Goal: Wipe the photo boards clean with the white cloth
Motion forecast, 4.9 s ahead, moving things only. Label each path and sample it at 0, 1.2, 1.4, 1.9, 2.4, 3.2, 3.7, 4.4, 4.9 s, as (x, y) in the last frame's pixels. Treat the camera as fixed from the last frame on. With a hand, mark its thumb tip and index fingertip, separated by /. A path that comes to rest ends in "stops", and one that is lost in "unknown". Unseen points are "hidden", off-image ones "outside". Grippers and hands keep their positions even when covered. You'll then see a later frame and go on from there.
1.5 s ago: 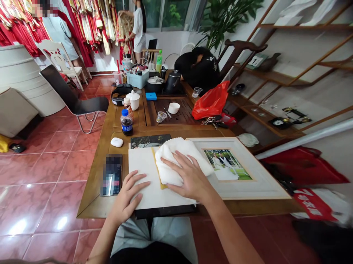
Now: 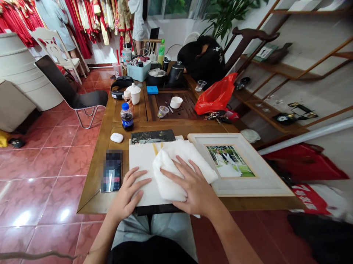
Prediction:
white folded cloth: (182, 171) (181, 161) (186, 174) (184, 159) (190, 176) (192, 175) (178, 160) (178, 170) (180, 172)
right hand: (172, 197)/(160, 170) (165, 183)/(160, 160) (171, 199)/(164, 173) (168, 172)/(165, 153) (175, 196)/(169, 172) (177, 194)/(171, 170) (162, 183)/(156, 161) (167, 196)/(158, 171) (172, 202)/(159, 176)

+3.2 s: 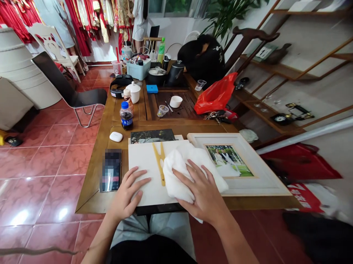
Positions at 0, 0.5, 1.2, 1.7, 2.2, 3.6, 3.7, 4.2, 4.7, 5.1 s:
white folded cloth: (192, 175) (177, 160) (178, 170) (179, 172) (184, 162) (192, 174) (188, 168) (178, 171) (175, 167) (173, 172)
left hand: (141, 192)/(151, 181) (141, 193)/(151, 181) (141, 193)/(150, 177) (145, 179)/(147, 162) stops
right hand: (177, 194)/(171, 170) (161, 183)/(156, 161) (167, 196)/(157, 171) (171, 202)/(159, 176) (171, 184)/(164, 162) (177, 192)/(171, 170) (171, 184)/(166, 164) (162, 199)/(156, 174) (158, 190)/(152, 167) (161, 206)/(151, 180)

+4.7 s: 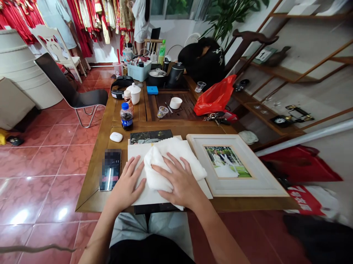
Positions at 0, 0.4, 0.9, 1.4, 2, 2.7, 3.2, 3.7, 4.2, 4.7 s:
white folded cloth: (173, 166) (171, 172) (176, 161) (191, 168) (180, 181) (201, 184) (177, 173) (188, 167) (174, 162) (189, 157)
right hand: (157, 189)/(151, 166) (159, 205)/(149, 179) (160, 180)/(156, 160) (175, 182)/(172, 164) (162, 209)/(157, 182) (184, 203)/(179, 181) (156, 194)/(153, 170) (171, 184)/(168, 164) (155, 180)/(153, 160) (170, 166)/(170, 150)

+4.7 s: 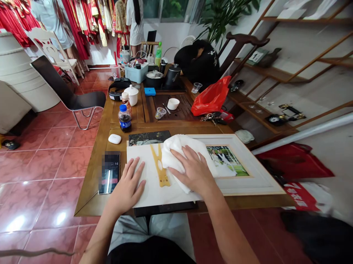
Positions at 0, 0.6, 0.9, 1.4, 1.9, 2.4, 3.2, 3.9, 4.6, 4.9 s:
white folded cloth: (188, 158) (161, 154) (170, 154) (188, 162) (189, 187) (175, 169) (164, 157) (165, 194) (191, 181) (182, 153)
right hand: (169, 167)/(169, 151) (147, 173)/(143, 155) (157, 170)/(153, 152) (175, 179)/(171, 161) (177, 223)/(168, 193) (160, 194)/(155, 170) (154, 185)/(148, 165) (165, 249)/(146, 210) (183, 210)/(173, 186) (168, 170)/(165, 153)

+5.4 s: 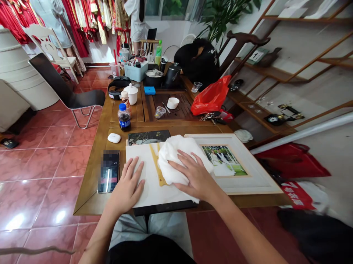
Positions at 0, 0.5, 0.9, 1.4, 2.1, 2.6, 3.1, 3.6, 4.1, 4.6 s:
white folded cloth: (184, 161) (182, 186) (171, 169) (167, 154) (167, 176) (163, 156) (169, 184) (174, 153) (187, 173) (185, 156)
right hand: (171, 182)/(167, 163) (173, 229)/(162, 195) (160, 199)/(152, 173) (155, 180)/(150, 159) (163, 213)/(151, 185) (151, 181)/(145, 161) (170, 232)/(153, 198) (159, 172)/(156, 153) (173, 197)/(168, 174) (169, 170)/(167, 152)

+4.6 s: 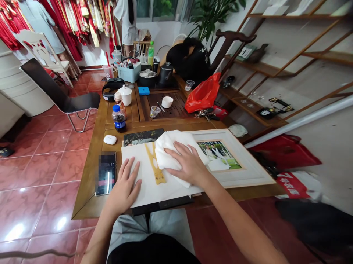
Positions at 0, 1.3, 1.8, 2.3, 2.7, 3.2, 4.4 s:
white folded cloth: (180, 153) (172, 190) (186, 184) (166, 188) (194, 186) (179, 154) (166, 159)
right hand: (165, 168)/(163, 151) (161, 235)/(154, 199) (169, 215)/(166, 188) (151, 231)/(147, 198) (178, 214)/(174, 188) (164, 168)/(162, 152) (152, 182)/(149, 162)

